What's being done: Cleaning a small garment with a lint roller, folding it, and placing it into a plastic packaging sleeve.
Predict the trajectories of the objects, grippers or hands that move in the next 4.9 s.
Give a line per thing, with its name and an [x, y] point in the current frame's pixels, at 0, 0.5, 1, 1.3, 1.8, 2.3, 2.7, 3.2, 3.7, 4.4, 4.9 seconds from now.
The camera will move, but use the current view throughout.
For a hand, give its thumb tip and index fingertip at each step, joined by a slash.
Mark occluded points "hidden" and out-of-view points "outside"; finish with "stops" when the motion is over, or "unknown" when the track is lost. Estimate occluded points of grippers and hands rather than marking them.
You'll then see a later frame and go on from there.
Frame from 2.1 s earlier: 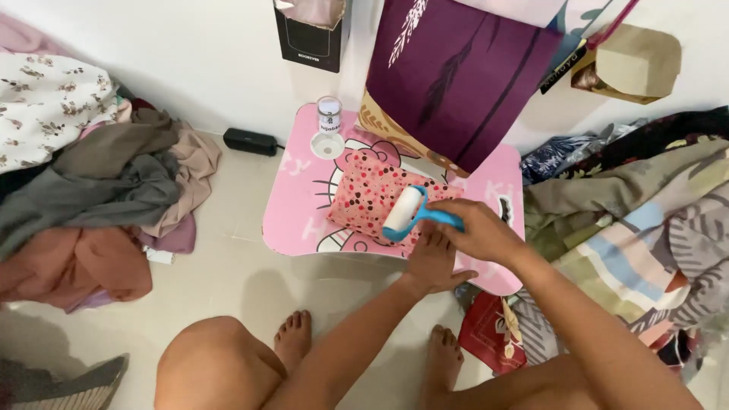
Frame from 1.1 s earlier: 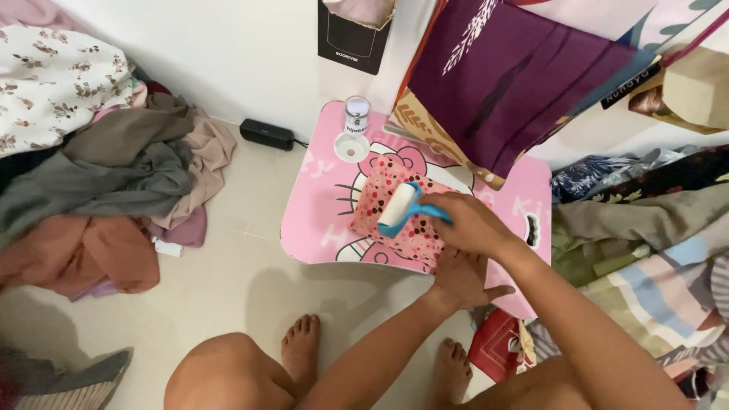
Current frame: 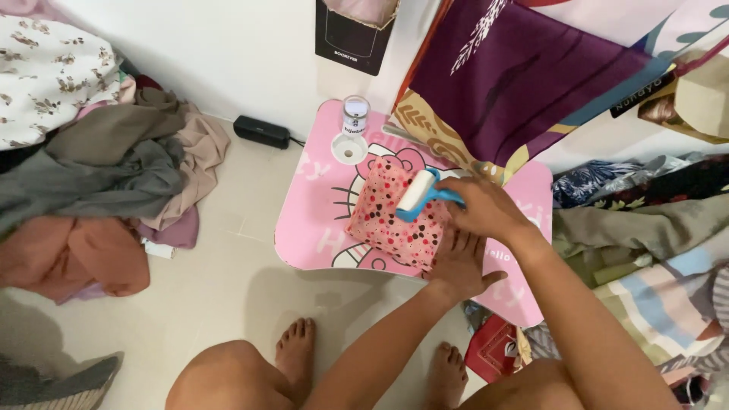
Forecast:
blue and white lint roller: [431, 195] [392, 177] [442, 170] [443, 186] [496, 218] [456, 216] [487, 250] [443, 237] [482, 267] [482, 211] [483, 222]
left hand: [505, 273]/[481, 231] [501, 278]/[480, 243] [441, 225]/[439, 199] [390, 197]/[393, 173] [396, 198]/[389, 173] unknown
right hand: [452, 204]/[439, 189] [412, 191]/[397, 175] [463, 187]/[454, 164] [468, 203]/[454, 185] [524, 230]/[507, 215] [483, 229]/[463, 212] [516, 265]/[497, 248] [470, 250]/[451, 232] [510, 282]/[490, 264] [504, 227]/[491, 209] [508, 236]/[492, 217]

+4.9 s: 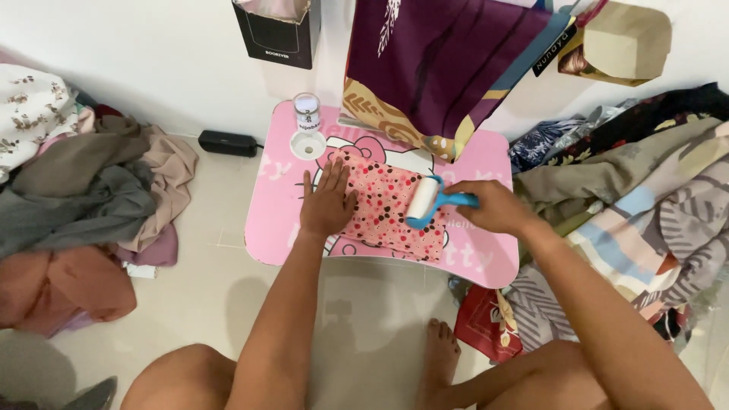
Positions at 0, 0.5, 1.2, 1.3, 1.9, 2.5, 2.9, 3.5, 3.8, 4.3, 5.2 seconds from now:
blue and white lint roller: [436, 200] [448, 226] [398, 230] [413, 234] [493, 197] [620, 68] [613, 71] [615, 82] [627, 79] [617, 86] [617, 86]
pink spotted garment: [386, 207] [386, 207] [386, 207] [386, 207] [386, 207] [386, 207] [386, 207] [386, 207] [386, 207] [388, 212] [380, 224]
left hand: [355, 192]/[346, 168] [355, 191]/[347, 168] [354, 190]/[345, 167] [354, 190]/[345, 167] [352, 193]/[344, 168] [347, 201]/[338, 173] [347, 198]/[338, 172] [351, 197]/[343, 171] [354, 195]/[344, 172] [348, 175]/[348, 149] [318, 207]/[311, 201]
right hand: [460, 210]/[444, 195] [475, 237]/[458, 223] [424, 240]/[406, 226] [438, 244]/[420, 230] [525, 224]/[517, 195] [619, 108]/[649, 75] [613, 108]/[641, 76] [609, 114]/[656, 84] [593, 126]/[647, 90] [337, 271]/[349, 217] [339, 286]/[345, 245]

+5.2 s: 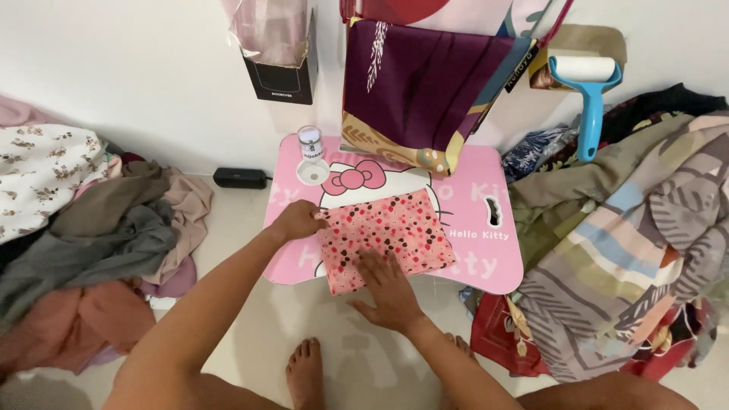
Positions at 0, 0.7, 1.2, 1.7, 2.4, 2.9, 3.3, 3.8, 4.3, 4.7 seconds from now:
pink spotted garment: [385, 238] [377, 230] [375, 226] [380, 236] [381, 233] [381, 235] [380, 247] [383, 251] [387, 230] [388, 229]
left hand: [325, 225]/[317, 221] [323, 225]/[312, 231] [323, 252]/[314, 262] [319, 277]/[305, 250] [322, 286]/[350, 234] [319, 286]/[349, 238] [322, 287]/[349, 254] [339, 275]/[355, 264] [350, 238]/[349, 237] [352, 223]/[347, 227]
right hand: [349, 300]/[353, 259] [391, 215]/[399, 194] [367, 299]/[357, 255] [397, 281]/[385, 255] [396, 266]/[376, 251] [393, 266]/[379, 250] [413, 280]/[385, 263] [431, 283]/[396, 267] [432, 245]/[419, 244] [429, 234]/[424, 240]

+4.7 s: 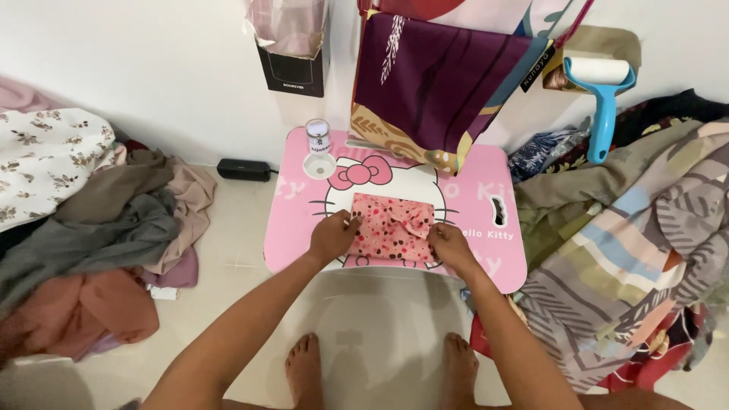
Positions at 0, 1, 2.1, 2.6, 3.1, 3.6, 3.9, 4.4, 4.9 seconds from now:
left hand: [357, 221]/[351, 225] [357, 209]/[349, 213] [355, 216]/[343, 207] [350, 220]/[342, 203] [376, 234]/[368, 210] [381, 238]/[364, 206] [383, 236]/[364, 203] [430, 265]/[415, 227] [444, 258]/[418, 225]
right hand: [433, 234]/[427, 239] [423, 222]/[430, 233] [380, 233]/[387, 213] [381, 231]/[394, 209] [385, 234]/[394, 213] [400, 231]/[416, 208] [426, 228]/[440, 211] [523, 216]/[532, 221] [570, 138]/[609, 118]

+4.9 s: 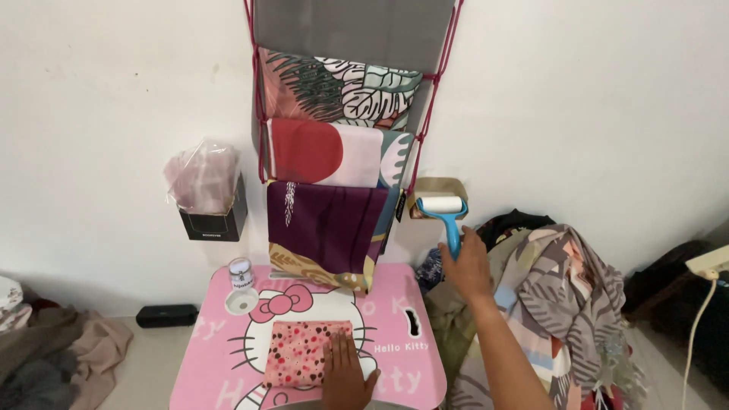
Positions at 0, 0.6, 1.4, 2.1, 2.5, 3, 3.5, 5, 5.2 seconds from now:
blue and white lint roller: [447, 218] [450, 203] [287, 342] [298, 337] [288, 330] [290, 347] [308, 335] [279, 338] [305, 331]
left hand: [379, 367]/[349, 336] [390, 369]/[356, 337] [389, 375]/[372, 357] [388, 373]/[362, 347] [387, 379]/[357, 346] [389, 376]/[371, 356] [386, 379]/[360, 346] [388, 376]/[366, 355] [387, 381]/[366, 347]
right hand: [443, 246]/[464, 229] [463, 233]/[472, 214] [312, 345]/[300, 332] [326, 341]/[311, 328] [314, 332]/[299, 321] [315, 349]/[298, 339] [331, 340]/[319, 328] [306, 344]/[291, 331] [329, 341]/[317, 328]

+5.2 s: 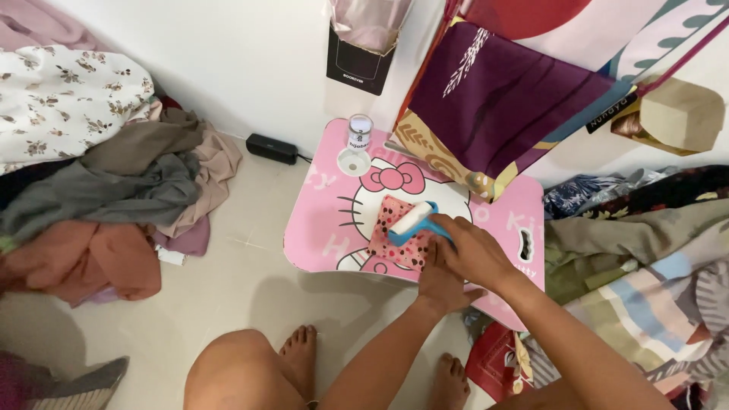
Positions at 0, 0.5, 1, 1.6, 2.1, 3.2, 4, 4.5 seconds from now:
blue and white lint roller: [420, 223] [403, 199] [455, 202] [508, 216] [458, 244] [433, 240] [506, 225] [473, 242]
pink spotted garment: [408, 238] [408, 238] [423, 238] [438, 244] [434, 243] [434, 243] [439, 240] [430, 241]
left hand: [481, 295]/[463, 254] [486, 292]/[460, 251] [418, 238]/[402, 208] [429, 264]/[389, 242] [477, 307]/[474, 267] [473, 318]/[466, 278] [431, 281]/[444, 257] [399, 265]/[402, 234]
right hand: [442, 241]/[430, 223] [420, 216]/[410, 198] [482, 223]/[472, 201] [527, 231]/[519, 214] [476, 262]/[467, 243] [453, 259]/[443, 242] [531, 240]/[525, 222] [498, 254]/[486, 236]

